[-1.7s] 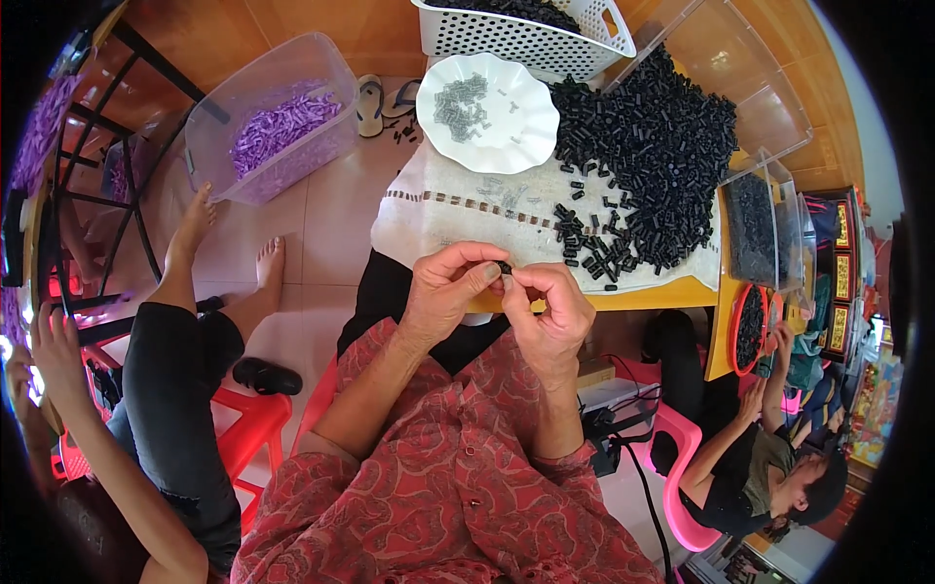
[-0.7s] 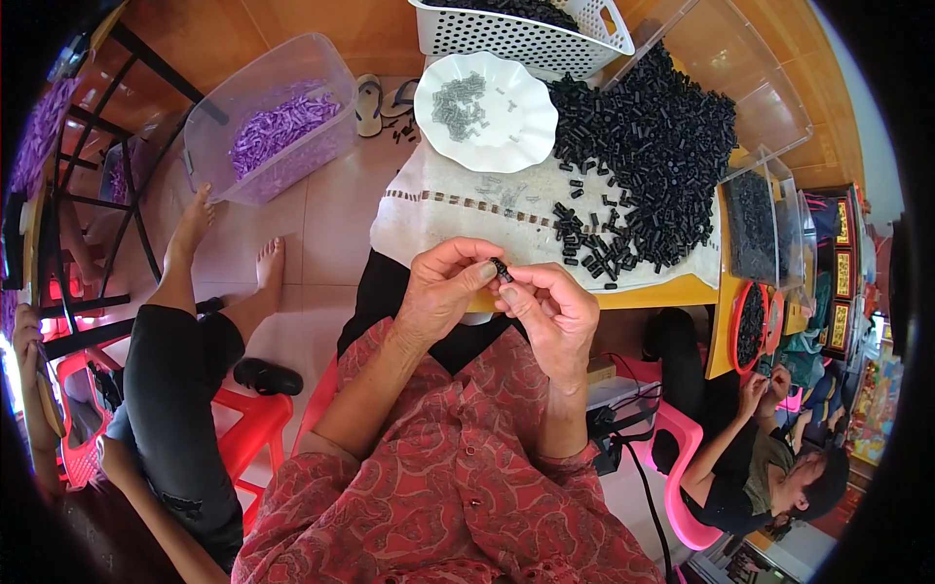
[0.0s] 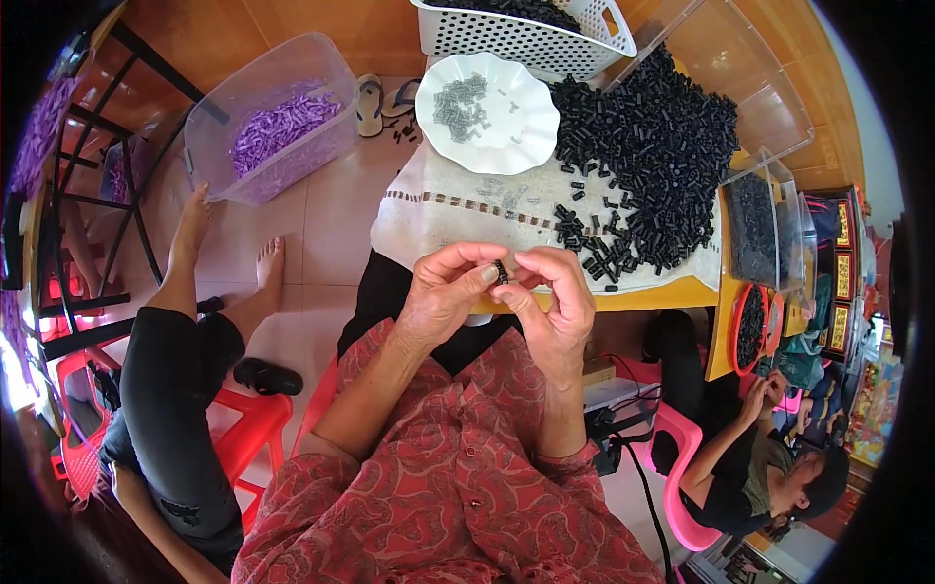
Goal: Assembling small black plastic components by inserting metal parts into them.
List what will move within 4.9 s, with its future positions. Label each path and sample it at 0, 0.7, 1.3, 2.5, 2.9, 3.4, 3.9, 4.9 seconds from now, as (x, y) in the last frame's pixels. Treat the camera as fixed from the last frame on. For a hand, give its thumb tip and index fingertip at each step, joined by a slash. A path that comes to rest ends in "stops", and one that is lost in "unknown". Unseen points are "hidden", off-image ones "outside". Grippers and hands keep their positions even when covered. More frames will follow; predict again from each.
tiny metal spring: hidden hidden hidden hidden hidden hidden (502, 242) (497, 264)
left hand: (488, 270)/(499, 244) (501, 297)/(511, 245) (501, 298)/(505, 253) (504, 53)/(510, 54) (506, 16)/(496, 16) (487, 225)/(491, 214) (486, 245)/(491, 235) (490, 261)/(495, 254)
right hand: (504, 284)/(524, 261) (502, 285)/(522, 257) (501, 285)/(522, 265) (528, 288)/(541, 262) (543, 286)/(547, 274) (542, 209)/(542, 198) (515, 241)/(518, 238) (565, 238)/(572, 236)

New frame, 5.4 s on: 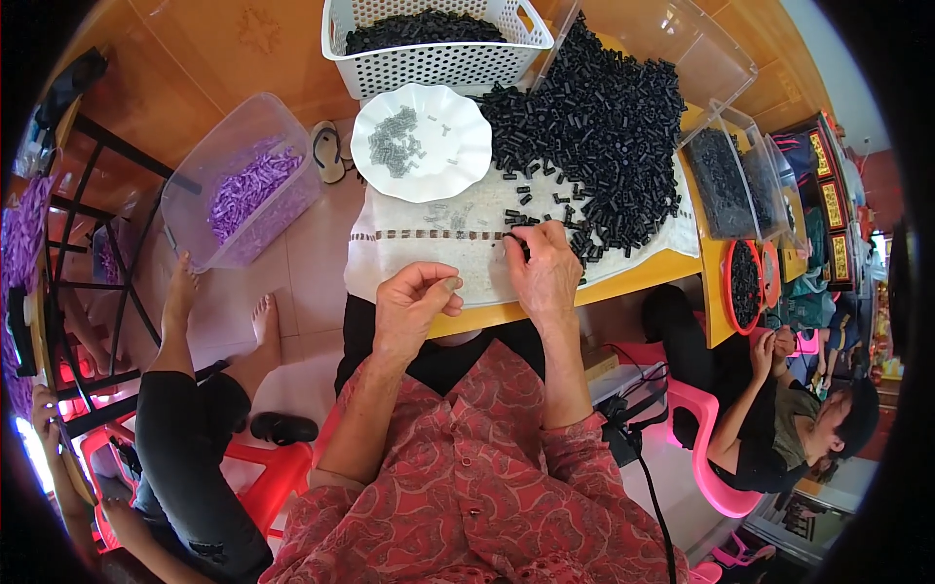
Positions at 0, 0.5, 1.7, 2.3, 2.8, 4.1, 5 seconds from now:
small black plastic clip half: (522, 245) (514, 246) (463, 279) stops
right hand: (514, 242)/(521, 236) (506, 245)/(514, 238) (475, 286)/(472, 273) stops

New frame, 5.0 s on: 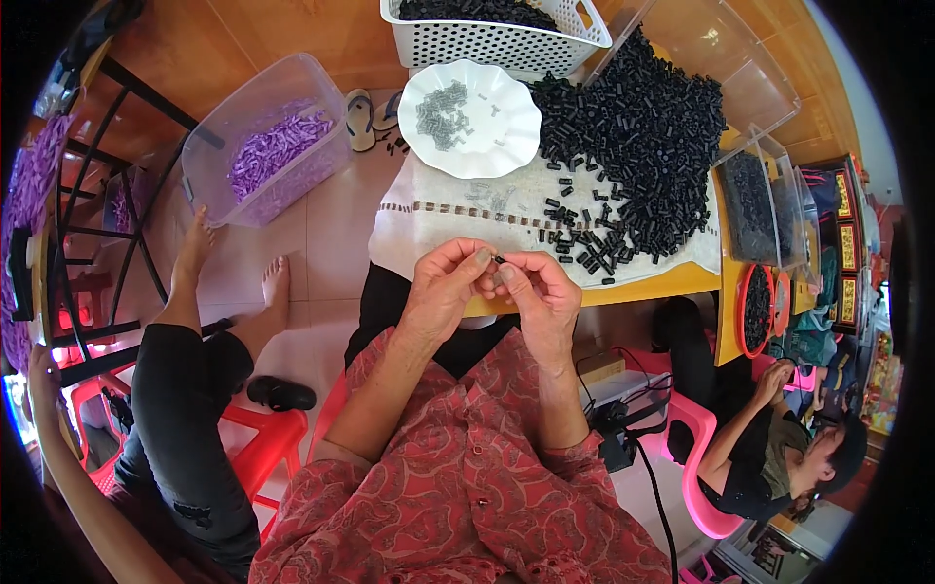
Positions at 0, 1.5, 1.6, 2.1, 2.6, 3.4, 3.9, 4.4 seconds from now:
tiny metal spring: hidden (472, 243) (474, 243) (477, 245) (502, 261) (505, 266) hidden hidden
small black plastic clip half: hidden hidden hidden (565, 259) (538, 264) (511, 269) (511, 268) (456, 232)
left hand: (481, 252)/(492, 251) (462, 245)/(472, 242) (463, 245)/(473, 242) (466, 247)/(475, 244) (490, 261)/(499, 258) (497, 266)/(504, 259) (497, 268)/(505, 253) (443, 232)/(457, 221)
right hand: (508, 272)/(507, 262) (530, 263)/(532, 257) (557, 255)/(559, 248) (577, 267)/(580, 258) (542, 274)/(548, 266) (516, 281)/(522, 270) (514, 281)/(523, 268) (539, 271)/(542, 265)

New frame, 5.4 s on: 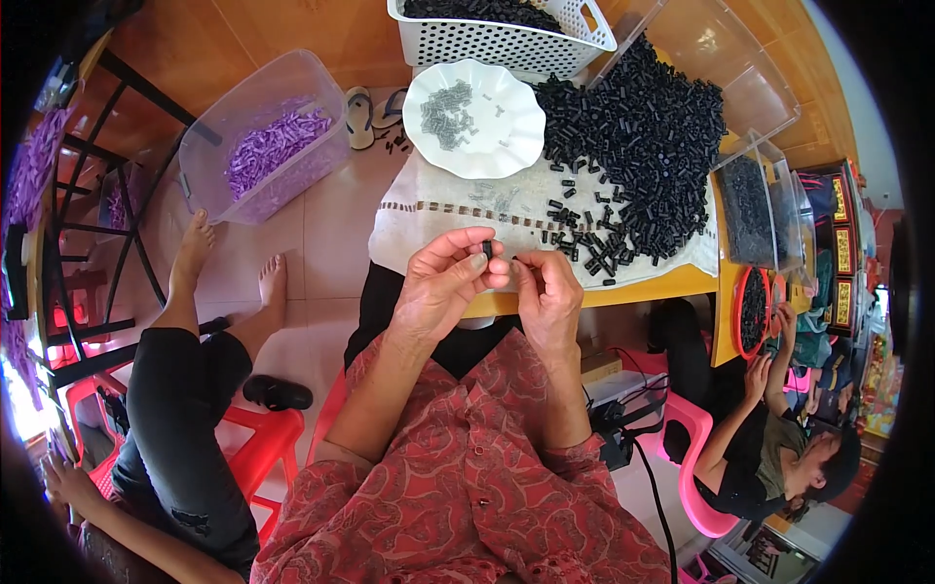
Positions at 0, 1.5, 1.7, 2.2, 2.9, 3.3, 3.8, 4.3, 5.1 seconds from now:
small black plastic clip half: (517, 260) (504, 263) (506, 261) (513, 267) (516, 271) (512, 273) (510, 276) (513, 273) (502, 280)
small black plastic clip half: (486, 250) (496, 260) (497, 260) (503, 265) stops
left hand: (476, 258)/(488, 231) (488, 265)/(493, 250) (489, 266)/(496, 248) (492, 270)/(500, 251) (497, 277)/(503, 255) (501, 278)/(507, 258) (498, 282)/(505, 267) (498, 278)/(505, 261) (492, 275)/(498, 259)

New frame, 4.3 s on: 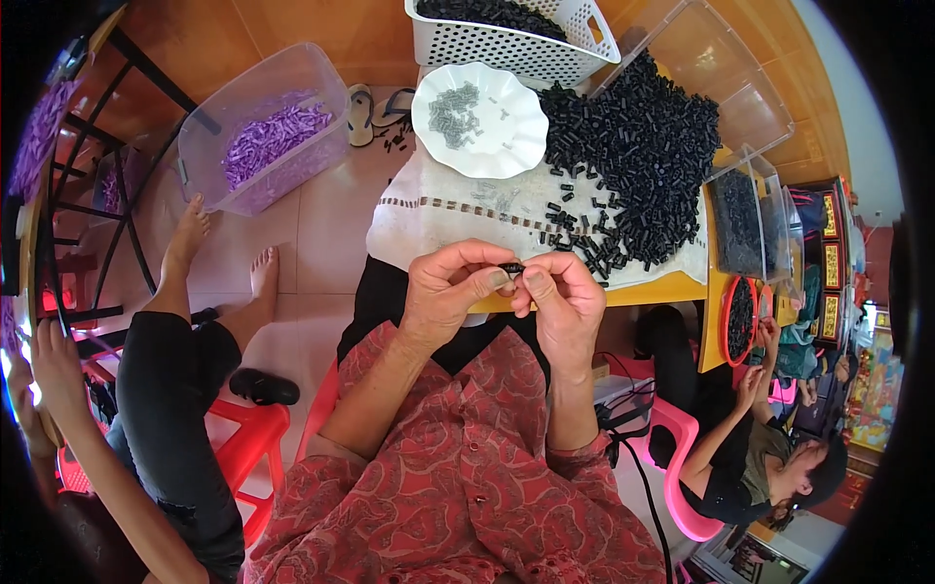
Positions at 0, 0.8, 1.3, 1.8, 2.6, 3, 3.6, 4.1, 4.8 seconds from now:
small black plastic clip half: (516, 269) (509, 271) (505, 264) hidden hidden hidden (553, 292) (563, 289) (567, 287)
small black plastic clip half: (507, 269) (504, 267) (494, 254) (498, 261) (513, 271) (523, 273) (539, 270) (553, 275) (554, 271)
left hand: (499, 274)/(506, 258) (493, 271)/(501, 255) (485, 260)/(489, 237) (486, 264)/(494, 245) (499, 272)/(511, 257) (510, 273)/(519, 256) (525, 269)/(542, 252) (541, 274)/(554, 262) (544, 266)/(556, 258)
right hand: (533, 270)/(528, 270) (526, 275)/(522, 275) (524, 266)/(511, 254) (512, 274)/(512, 255) (520, 284)/(530, 273) (532, 290)/(543, 280) (559, 304)/(561, 288) (568, 306)/(573, 294) (570, 304)/(576, 292)

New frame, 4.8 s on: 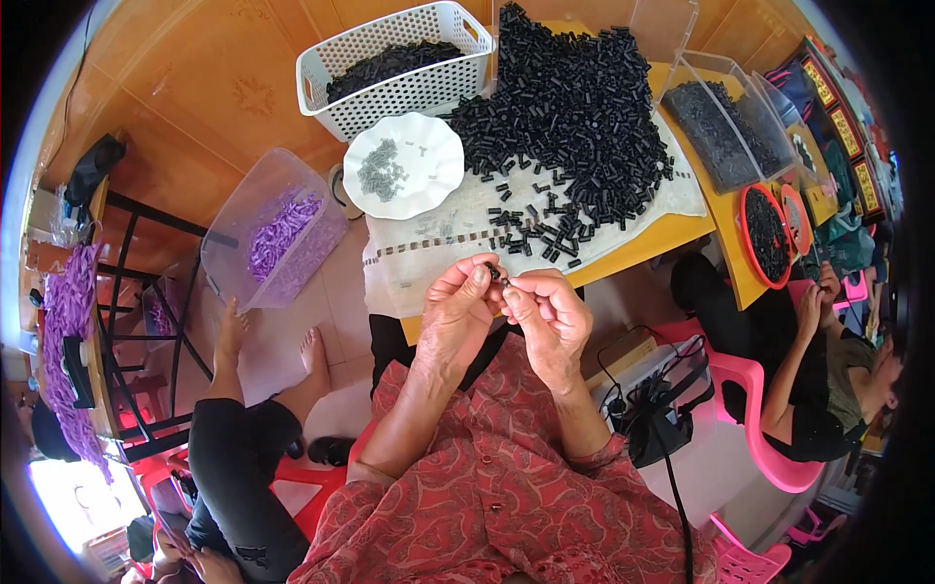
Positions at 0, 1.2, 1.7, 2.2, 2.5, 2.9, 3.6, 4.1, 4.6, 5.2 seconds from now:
small black plastic clip half: (492, 272) (497, 281) (496, 292) (499, 295) (500, 297) (497, 289) hidden hidden hidden hidden
left hand: (478, 271)/(492, 259) (491, 287)/(495, 268) (491, 289)/(490, 256) (499, 324)/(500, 270) (498, 324)/(496, 278) (500, 311)/(499, 268) (411, 101)/(416, 95) (489, 118)/(480, 106) (496, 144)/(502, 126) (437, 143)/(440, 126)
right hand: (513, 297)/(516, 283) (505, 300)/(516, 290) (496, 311)/(508, 269) (497, 313)/(510, 282) (498, 311)/(512, 287) (499, 303)/(510, 277) (494, 298)/(496, 281) (394, 343)/(404, 319) (312, 486)/(340, 458) (301, 512)/(320, 471)

